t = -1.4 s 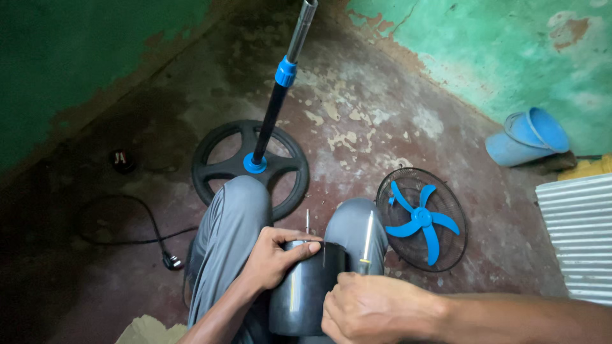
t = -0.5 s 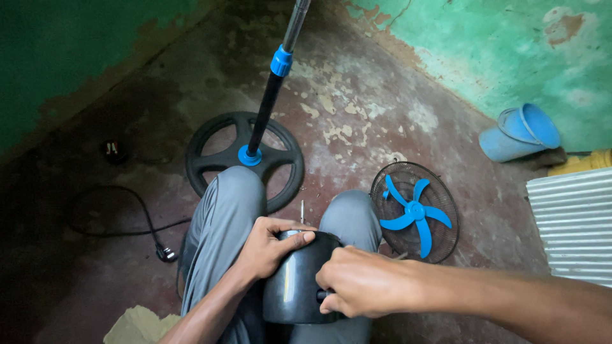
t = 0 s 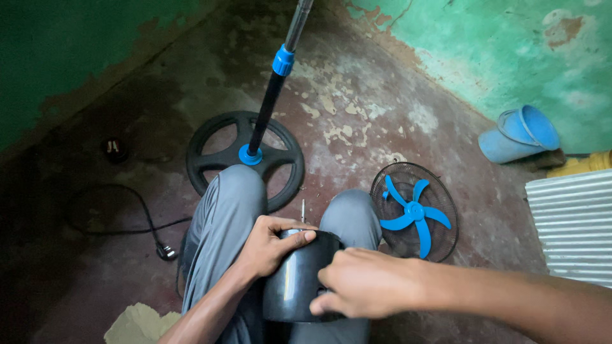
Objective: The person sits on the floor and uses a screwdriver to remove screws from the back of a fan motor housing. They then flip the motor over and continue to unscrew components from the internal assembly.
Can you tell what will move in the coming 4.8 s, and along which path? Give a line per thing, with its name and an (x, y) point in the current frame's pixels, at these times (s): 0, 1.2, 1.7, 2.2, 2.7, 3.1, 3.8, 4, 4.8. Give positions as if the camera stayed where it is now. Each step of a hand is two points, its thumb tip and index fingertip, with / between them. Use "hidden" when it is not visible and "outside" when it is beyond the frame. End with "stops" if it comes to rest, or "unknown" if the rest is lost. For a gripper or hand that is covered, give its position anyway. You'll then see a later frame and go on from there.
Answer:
yellow and grey screwdriver: hidden (358, 242) (359, 239) (378, 246) (397, 256) (382, 247) (372, 246) (360, 238) (385, 237)
small black oscillation knob: (323, 291) hidden hidden (322, 287) (325, 287) (328, 287) (323, 286) (326, 286) (338, 284)
right hand: (321, 310)/(347, 295) (325, 307)/(334, 293) (330, 303)/(338, 288) (326, 305)/(344, 293) (317, 293)/(349, 289) (329, 300)/(345, 282) (328, 306)/(336, 289) (336, 296)/(340, 286) (349, 292)/(343, 272)

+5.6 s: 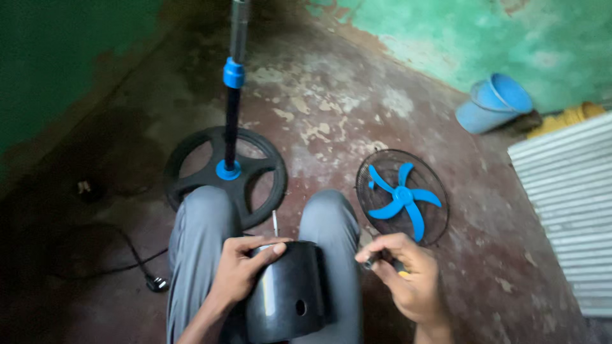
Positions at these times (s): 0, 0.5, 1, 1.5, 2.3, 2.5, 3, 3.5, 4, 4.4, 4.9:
black fan motor housing: (286, 292) (259, 303) (237, 310) (226, 309) (171, 326) (181, 329) (222, 329) (249, 326) (244, 308) (258, 300) (262, 295)
yellow and grey screwdriver: (396, 265) (358, 252) (354, 249) (366, 246) (333, 239) (328, 238) (320, 237) (315, 209) (308, 168) (350, 267) (341, 294)
small black oscillation knob: (372, 260) (343, 244) (336, 238) (342, 237) (319, 166) (318, 187) (328, 202) (338, 210) (361, 229) stops
left hand: (282, 249)/(287, 243) (240, 267)/(250, 258) (202, 284)/(211, 274) (182, 287)/(189, 277) (159, 315)/(170, 311) (168, 316)/(179, 312) (176, 318)/(186, 313) (187, 317)/(196, 312) (211, 278)/(219, 271) (233, 264)/(241, 260) (237, 252)/(246, 247)
right hand: (374, 258)/(371, 249) (338, 244)/(336, 235) (330, 238)/(327, 230) (339, 232)/(340, 219) (302, 171)/(306, 163) (303, 189)/(310, 187) (317, 201)/(319, 201) (303, 183)/(302, 192) (284, 141)/(288, 151) (321, 249)/(319, 239) (293, 290)/(278, 260)

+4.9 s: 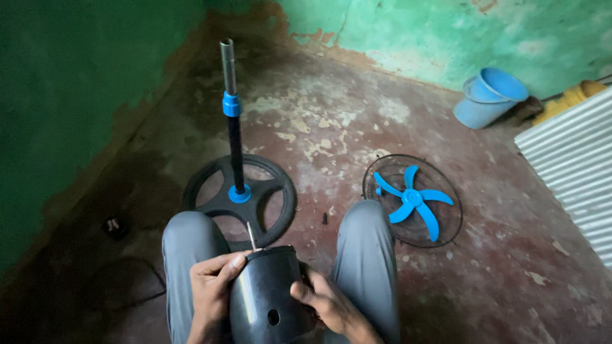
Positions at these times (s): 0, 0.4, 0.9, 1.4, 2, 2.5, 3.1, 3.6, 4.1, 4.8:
black fan motor housing: (270, 298) (276, 298) (288, 288) (295, 287) (299, 287) (301, 289) (295, 299) (300, 300) (301, 293) (302, 294)
yellow and grey screwdriver: (339, 284) (340, 303) (340, 323) hidden hidden hidden (377, 294) (394, 301) (346, 267) (327, 253)
left hand: (241, 260)/(250, 254) (236, 258)/(248, 246) (255, 271)/(272, 240) (264, 292)/(273, 231) (271, 286)/(277, 233) (276, 293)/(273, 242) (269, 302)/(264, 254) (284, 308)/(262, 256) (291, 294)/(298, 272) (286, 282)/(286, 269)
right hand: (295, 288)/(282, 263) (297, 320)/(290, 260) (304, 337)/(329, 262) (309, 332)/(337, 256) (322, 327)/(335, 240) (334, 315)/(328, 244) (334, 323)/(323, 252) (366, 300)/(369, 257) (385, 256)/(376, 237) (334, 249)/(338, 220)

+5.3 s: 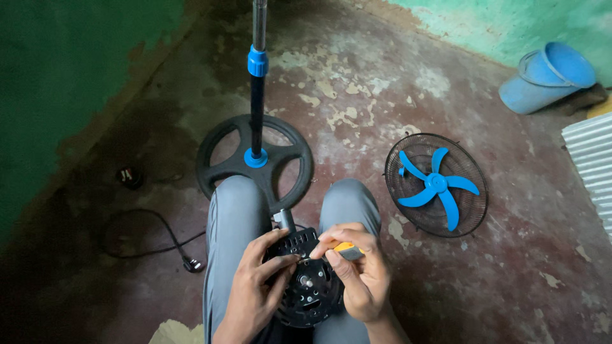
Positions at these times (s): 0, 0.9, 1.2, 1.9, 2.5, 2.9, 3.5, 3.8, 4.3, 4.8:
yellow and grey screwdriver: (337, 250) (313, 265) (319, 261) (320, 257) (312, 255) (313, 253) (307, 250) (310, 252) (320, 249) (315, 247)
left hand: (292, 270)/(296, 257) (285, 268)/(287, 252) (285, 268)/(288, 255) (284, 269)/(287, 255) (284, 267)/(287, 254) (284, 265)/(287, 251) (270, 222)/(280, 213) (276, 229)/(288, 222) (294, 266)/(303, 252) (297, 265)/(301, 254)
right hand: (334, 254)/(335, 233) (309, 269)/(297, 236) (313, 264)/(313, 234) (316, 260)/(316, 229) (310, 259)/(302, 225) (316, 257)/(310, 223) (320, 259)/(306, 235) (301, 261)/(310, 237) (311, 251)/(330, 232) (298, 250)/(319, 228)

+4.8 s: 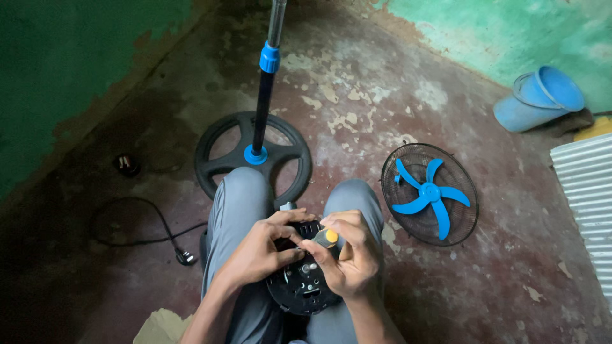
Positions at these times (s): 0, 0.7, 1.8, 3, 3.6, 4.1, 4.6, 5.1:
yellow and grey screwdriver: (325, 239) (325, 240) (318, 242) (317, 245) stops
left hand: (300, 258)/(305, 249) (285, 238)/(302, 216) (283, 228)/(295, 217) stops
right hand: (308, 241)/(330, 220) (320, 245)/(332, 225) (324, 249)/(318, 225) (321, 253)/(319, 232) (306, 252)/(313, 229) (304, 255)/(312, 228) (309, 255)/(310, 231) (322, 251)/(321, 234)

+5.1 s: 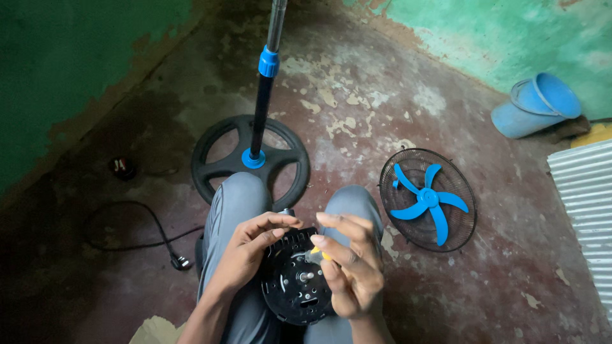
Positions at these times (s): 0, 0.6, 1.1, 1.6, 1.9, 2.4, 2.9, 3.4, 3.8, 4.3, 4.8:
right hand: (321, 258)/(320, 241) (308, 262)/(315, 236) (314, 260)/(311, 236) (320, 261)/(315, 236) (310, 266)/(312, 236) (321, 265)/(315, 242) (316, 261)/(317, 234) (307, 262)/(316, 238) (308, 266)/(316, 243) (325, 265)/(319, 242) (315, 259)/(317, 238)

